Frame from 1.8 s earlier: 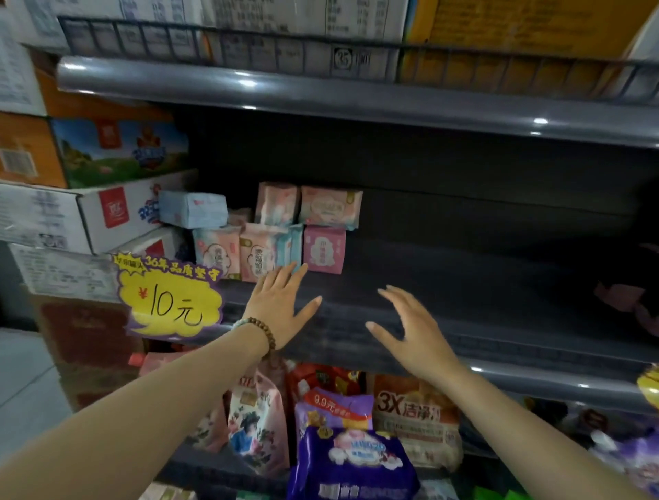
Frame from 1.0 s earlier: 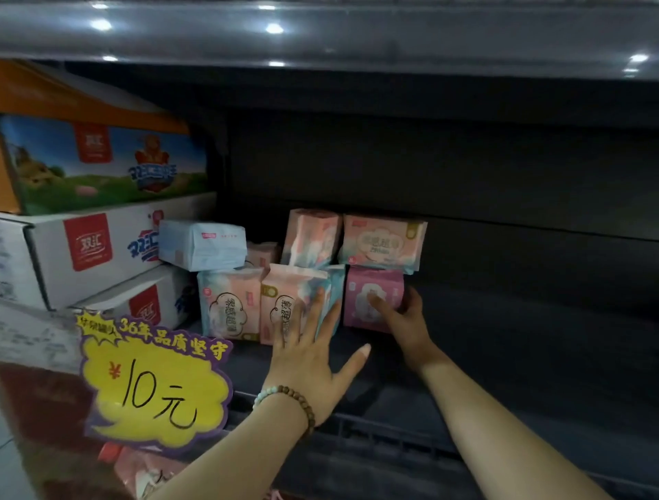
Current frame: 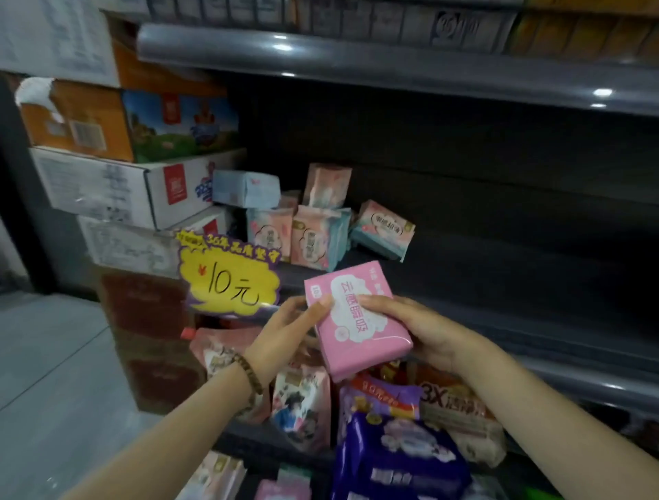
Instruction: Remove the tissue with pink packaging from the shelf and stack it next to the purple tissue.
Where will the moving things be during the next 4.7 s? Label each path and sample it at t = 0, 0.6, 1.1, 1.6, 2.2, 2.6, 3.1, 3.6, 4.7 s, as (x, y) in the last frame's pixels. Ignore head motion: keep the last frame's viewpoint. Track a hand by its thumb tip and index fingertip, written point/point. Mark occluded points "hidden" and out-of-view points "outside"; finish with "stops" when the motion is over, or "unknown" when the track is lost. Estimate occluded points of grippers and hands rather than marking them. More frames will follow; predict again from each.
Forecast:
pink tissue pack: (356, 319) (264, 475) (278, 499) (284, 497) stops
peach and teal tissue pack: (382, 231) (382, 231) (382, 231) (382, 231) (382, 231) (382, 231) (380, 246) (389, 245) (398, 263)
left hand: (327, 302)/(328, 306) (255, 483)/(235, 490) outside (261, 461)/(252, 455) (356, 276)/(342, 242) (353, 257)/(328, 219) (359, 259)/(325, 218) (357, 257)/(324, 218) (335, 256)/(319, 198)
right hand: (358, 302)/(349, 305) (288, 469)/(288, 459) outside/(308, 485) outside/(300, 456) (400, 293)/(414, 263) (393, 251)/(412, 250) (413, 247)/(409, 256) (420, 254)/(412, 254) (410, 259)/(414, 256)

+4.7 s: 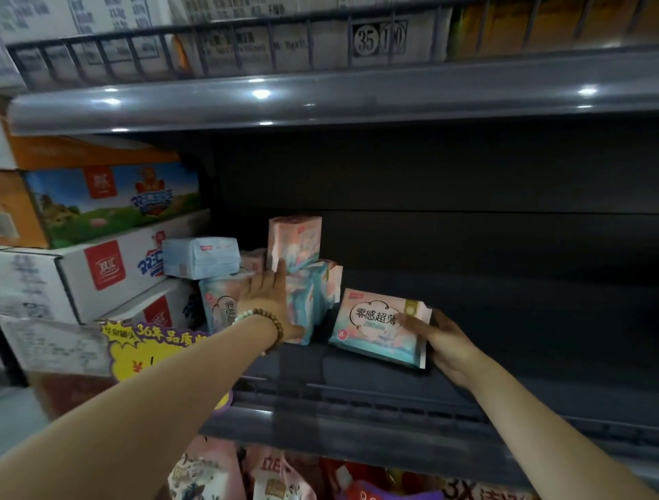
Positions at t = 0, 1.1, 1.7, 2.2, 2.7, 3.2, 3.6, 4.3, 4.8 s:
peach and teal tissue pack: (381, 328) outside outside outside outside outside stops
peach and teal tissue pack: (286, 307) outside outside outside outside outside stops
peach and teal tissue pack: (295, 242) (295, 242) (295, 242) (295, 242) (295, 242) (295, 242) (295, 242) (282, 239) (286, 252)
light blue tissue pack: (201, 258) (201, 258) (201, 258) (201, 258) (201, 258) (201, 258) (201, 258) (200, 254) (154, 257)
left hand: (305, 326)/(280, 258) (50, 495)/outside outside outside outside outside (124, 412)/(123, 354) (221, 249)/(188, 222) (287, 290)/(280, 275)
right hand: (395, 320)/(404, 312) outside/(216, 429) outside outside outside outside (245, 415)/(249, 371) (250, 239)/(280, 195) (309, 252)/(322, 258)

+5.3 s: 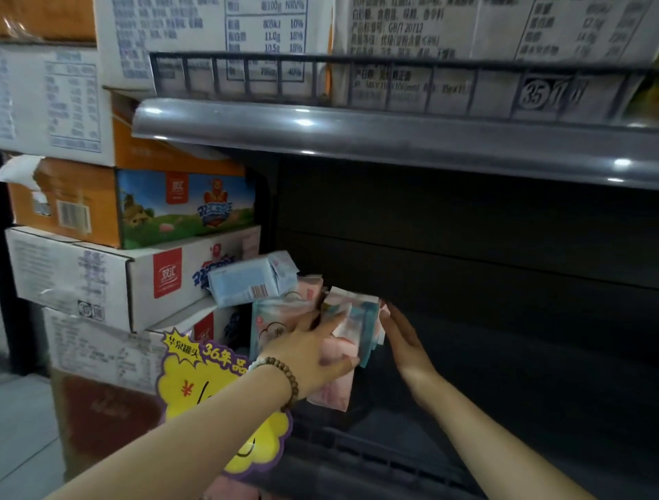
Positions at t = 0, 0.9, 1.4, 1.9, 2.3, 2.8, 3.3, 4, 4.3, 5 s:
peach and teal tissue pack: (338, 361) (357, 323) outside outside outside outside outside hidden hidden hidden
peach and teal tissue pack: (357, 320) (436, 353) outside outside outside outside outside stops
left hand: (354, 360)/(345, 306) (354, 312)/(333, 270) outside/(244, 480) outside outside outside outside (224, 358)/(201, 305) (271, 293)/(247, 249) (261, 303)/(251, 259)
right hand: (381, 309)/(384, 299) (446, 360)/(469, 369) outside outside outside outside outside (292, 378)/(321, 341) (291, 326)/(330, 297) (267, 330)/(304, 291)

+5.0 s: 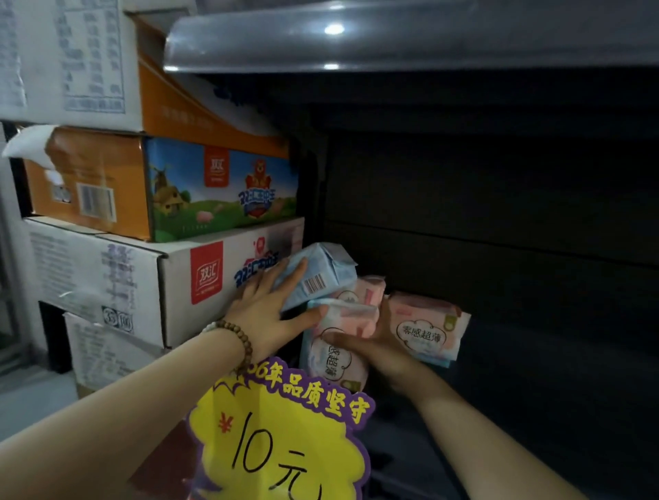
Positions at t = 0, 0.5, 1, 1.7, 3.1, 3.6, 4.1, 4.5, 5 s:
peach and teal tissue pack: (340, 345) (431, 369) (501, 441) (393, 366) hidden hidden outside outside outside
peach and teal tissue pack: (366, 292) (376, 354) (406, 368) (445, 387) hidden hidden outside outside outside
light blue tissue pack: (317, 274) (331, 310) (310, 365) stops
left hand: (322, 312)/(304, 256) (354, 296)/(322, 255) (510, 426)/(430, 394) (402, 349)/(347, 336) unknown
right hand: (325, 344)/(361, 294) (438, 344)/(418, 343) (514, 427)/(479, 404) (475, 365)/(484, 380) outside unknown

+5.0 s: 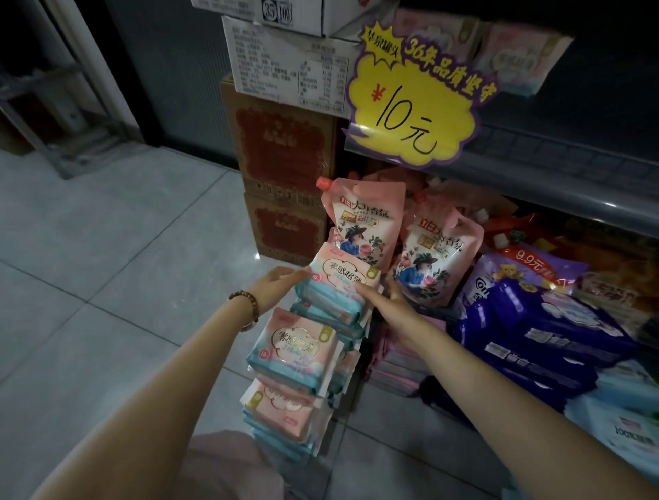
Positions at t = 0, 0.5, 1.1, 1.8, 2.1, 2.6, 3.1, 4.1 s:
peach and teal tissue pack: (340, 278) (356, 281) (357, 275) (297, 327) (291, 329) stops
peach and teal tissue pack: (324, 307) (339, 303) stops
peach and teal tissue pack: (435, 33) (435, 33) (435, 33) (435, 33) (435, 33) (435, 33) (447, 43) outside
peach and teal tissue pack: (521, 59) (521, 59) (521, 59) (521, 59) (521, 59) (521, 59) (517, 59) outside
left hand: (309, 266)/(299, 273) (357, 220)/(344, 217) (329, 257)/(327, 251) (276, 308)/(259, 300) (301, 268)/(284, 249) (510, 66)/(491, 18) (494, 32)/outside outside
right hand: (354, 281)/(375, 273) (447, 246)/(449, 224) (370, 286)/(371, 271) (329, 336)/(342, 319) (364, 314)/(373, 277) (582, 72)/(600, 32) (529, 52)/(566, 36) outside

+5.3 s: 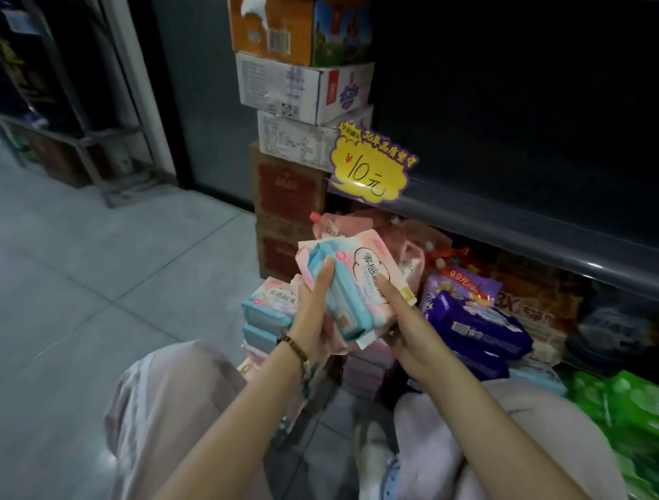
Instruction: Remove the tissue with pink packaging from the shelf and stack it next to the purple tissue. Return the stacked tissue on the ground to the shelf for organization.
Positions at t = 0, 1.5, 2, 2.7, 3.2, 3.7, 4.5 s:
peach and teal tissue pack: (324, 304) (231, 455) (241, 459) (241, 459) hidden hidden hidden
peach and teal tissue pack: (358, 286) (238, 451) (231, 443) (255, 452) hidden hidden hidden
light blue tissue pack: (382, 142) (382, 142) (382, 142) (382, 142) (382, 142) (382, 142) (421, 88)
left hand: (337, 261)/(341, 272) (227, 450)/(231, 464) (200, 450)/(203, 465) (250, 248)/(234, 243) (371, 146)/(345, 130) (383, 101)/(362, 115) (430, 109)/(410, 79)
right hand: (375, 282)/(364, 276) (241, 444)/(243, 434) (236, 429)/(240, 413) (336, 255)/(336, 230) (424, 168)/(434, 149) (405, 135)/(400, 148) (453, 83)/(450, 64)

